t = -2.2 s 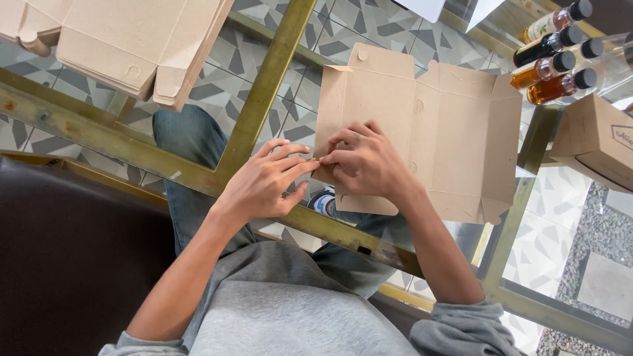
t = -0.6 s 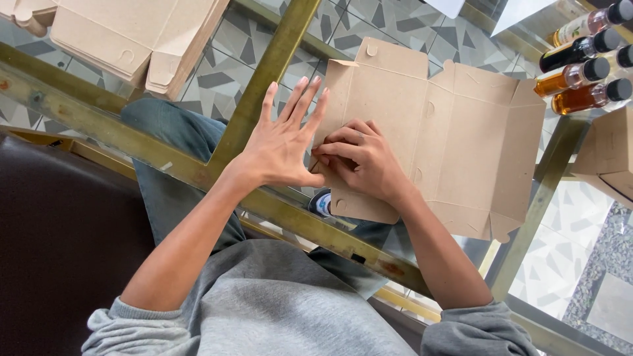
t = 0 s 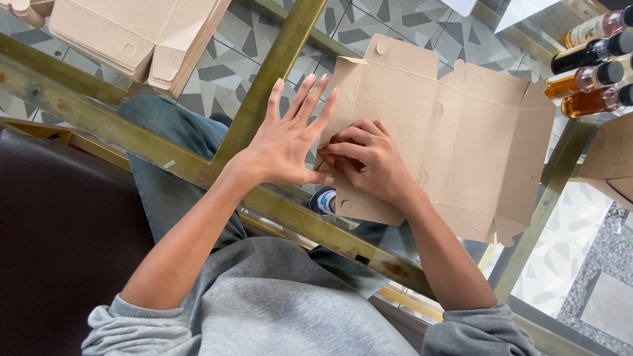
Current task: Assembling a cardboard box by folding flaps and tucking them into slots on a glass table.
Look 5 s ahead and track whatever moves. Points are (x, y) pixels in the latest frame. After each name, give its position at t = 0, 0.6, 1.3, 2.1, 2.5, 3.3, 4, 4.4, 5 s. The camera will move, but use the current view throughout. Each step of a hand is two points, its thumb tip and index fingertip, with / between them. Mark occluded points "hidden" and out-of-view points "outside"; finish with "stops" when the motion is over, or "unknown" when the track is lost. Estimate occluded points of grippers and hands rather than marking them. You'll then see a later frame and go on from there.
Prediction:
left hand: (330, 184)/(338, 93) (325, 184)/(340, 95) (330, 188)/(338, 96) (341, 191)/(338, 95) (330, 180)/(336, 91) (346, 189)/(337, 94) (335, 186)/(338, 93) stops

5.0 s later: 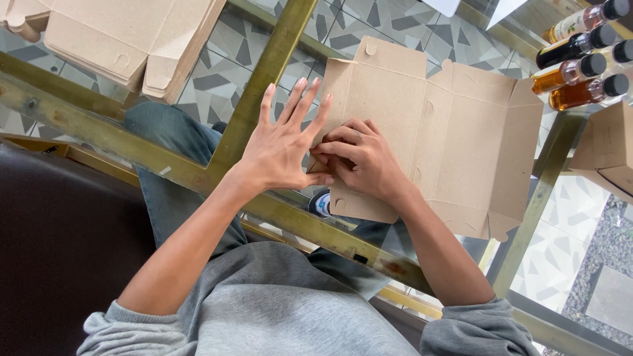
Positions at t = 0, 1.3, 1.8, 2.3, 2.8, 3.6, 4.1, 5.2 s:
left hand: (333, 188)/(330, 100) (335, 190)/(333, 103) (324, 186)/(335, 106) (330, 190)/(335, 109) (319, 184)/(335, 107) (326, 184)/(331, 99) (314, 180)/(333, 100) (326, 182)/(333, 101)

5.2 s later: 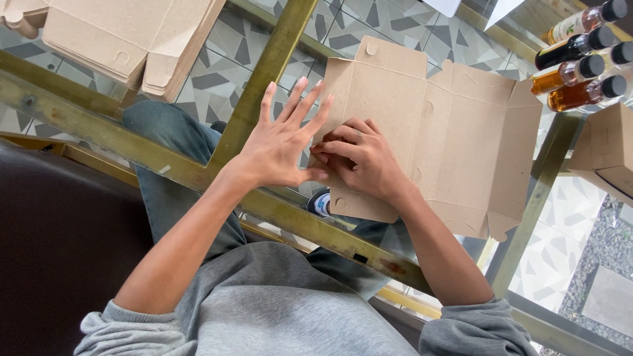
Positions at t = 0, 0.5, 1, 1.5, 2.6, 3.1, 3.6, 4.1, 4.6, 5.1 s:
left hand: (325, 181)/(333, 100) (341, 192)/(332, 98) (329, 186)/(335, 101) (335, 191)/(334, 99) (329, 182)/(336, 102) (324, 185)/(339, 108) (331, 176)/(341, 114) (338, 183)/(350, 127) (328, 182)/(343, 115) (330, 183)/(345, 111)

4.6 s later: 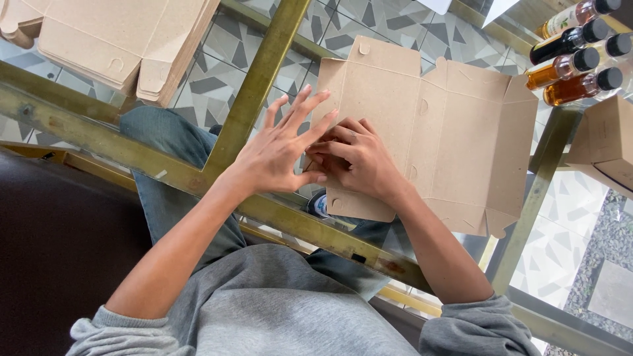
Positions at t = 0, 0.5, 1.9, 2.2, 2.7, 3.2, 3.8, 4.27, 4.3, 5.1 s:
left hand: (325, 183)/(338, 115) (327, 184)/(339, 111) (323, 184)/(340, 112) (329, 186)/(339, 113) (327, 183)/(341, 116) (334, 187)/(338, 110) (321, 181)/(340, 115) (330, 191)/(342, 113) (330, 191)/(342, 113) (290, 121)/(299, 137)

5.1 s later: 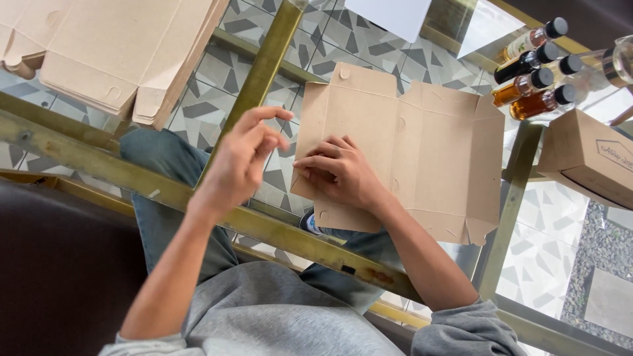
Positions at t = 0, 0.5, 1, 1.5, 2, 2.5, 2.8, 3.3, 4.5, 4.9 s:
left hand: (275, 139)/(284, 154) (299, 195)/(294, 179) (312, 196)/(306, 188) (315, 199)/(303, 187) (314, 202)/(304, 187) (313, 197)/(305, 188) (312, 194)/(305, 189) (309, 194)/(302, 184) (309, 193)/(304, 134) (311, 194)/(306, 121)
right hand: (305, 170)/(297, 168) (308, 168)/(301, 163) (313, 170)/(299, 163) (315, 167)/(310, 165) (313, 168)/(314, 166) (311, 169)/(310, 164) (312, 169)/(303, 159) (305, 168)/(299, 164) stops

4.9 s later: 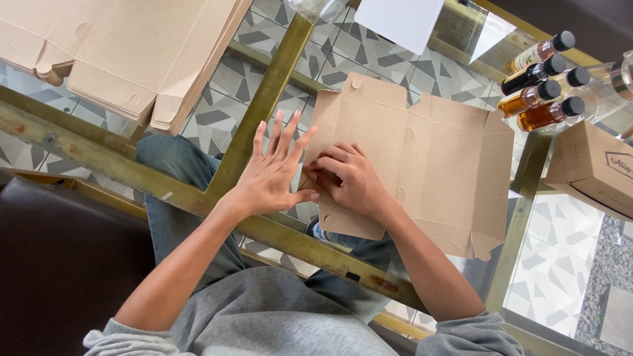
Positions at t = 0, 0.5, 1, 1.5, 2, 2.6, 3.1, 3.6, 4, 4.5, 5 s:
left hand: (318, 200)/(315, 129) (321, 200)/(312, 124) (310, 196)/(313, 125) (327, 204)/(316, 133) (309, 198)/(326, 116) (317, 202)/(325, 116) (315, 203)/(325, 116) (312, 202)/(326, 119) (324, 206)/(325, 112) (307, 203)/(326, 118) (325, 199)/(327, 112)

